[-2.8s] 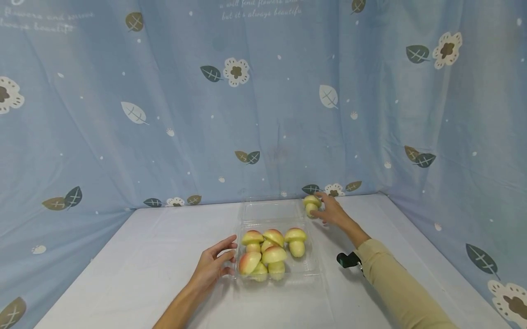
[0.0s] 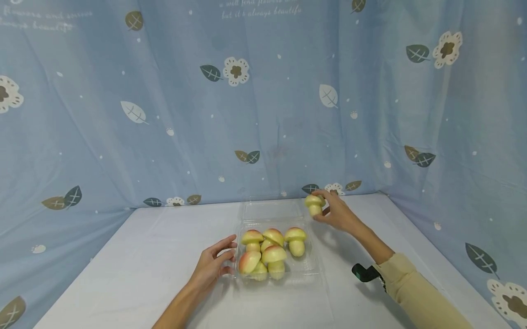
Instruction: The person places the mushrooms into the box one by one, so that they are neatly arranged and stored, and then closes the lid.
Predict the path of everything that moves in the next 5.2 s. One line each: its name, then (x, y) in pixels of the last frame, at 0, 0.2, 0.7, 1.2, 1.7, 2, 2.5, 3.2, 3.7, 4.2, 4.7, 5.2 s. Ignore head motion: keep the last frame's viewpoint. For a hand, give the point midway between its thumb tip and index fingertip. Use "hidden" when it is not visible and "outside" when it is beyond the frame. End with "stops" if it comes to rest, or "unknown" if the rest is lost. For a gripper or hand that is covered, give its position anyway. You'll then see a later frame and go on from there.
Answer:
yellow toy mushroom with red-tinted cap: (315, 205) (313, 207) (311, 214) (311, 220) (309, 225) (309, 228) (305, 234) (298, 244) (296, 249) stops
right hand: (312, 207) (311, 210) (309, 217) (308, 224) (309, 230) (307, 232) (304, 238) (296, 248) stops

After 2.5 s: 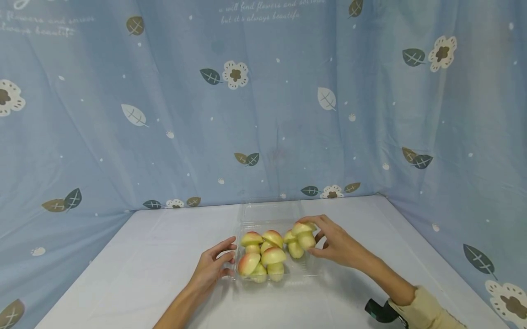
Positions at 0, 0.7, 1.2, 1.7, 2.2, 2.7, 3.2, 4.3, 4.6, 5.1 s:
yellow toy mushroom with red-tinted cap: (304, 235) (297, 245) (295, 250) (295, 250) (294, 251) (295, 254) (298, 256) stops
right hand: (303, 239) (295, 249) (292, 253) (293, 254) (293, 253) (294, 252) (297, 254) (302, 247) (306, 243) (308, 241)

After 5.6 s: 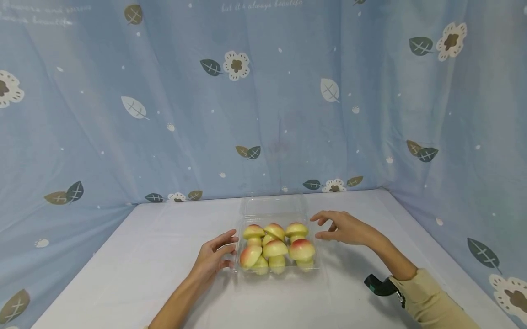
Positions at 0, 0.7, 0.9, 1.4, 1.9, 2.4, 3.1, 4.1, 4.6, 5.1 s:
clear plastic box with hinged lid: (278, 239) (278, 239) (278, 239) (278, 239) (278, 239) (276, 238) (275, 236) (276, 226) stops
right hand: (313, 232) (308, 219) (307, 214) (302, 208) (302, 207) (302, 207) (305, 199) (305, 193) (307, 195) (307, 198)

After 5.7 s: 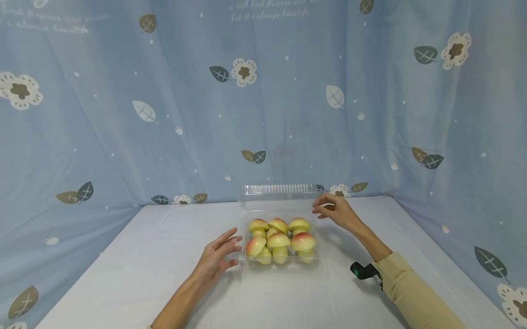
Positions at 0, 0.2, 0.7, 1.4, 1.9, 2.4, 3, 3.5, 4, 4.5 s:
right hand: (314, 209) (317, 209) (320, 216) (318, 220) (310, 217) (313, 228) (314, 234) stops

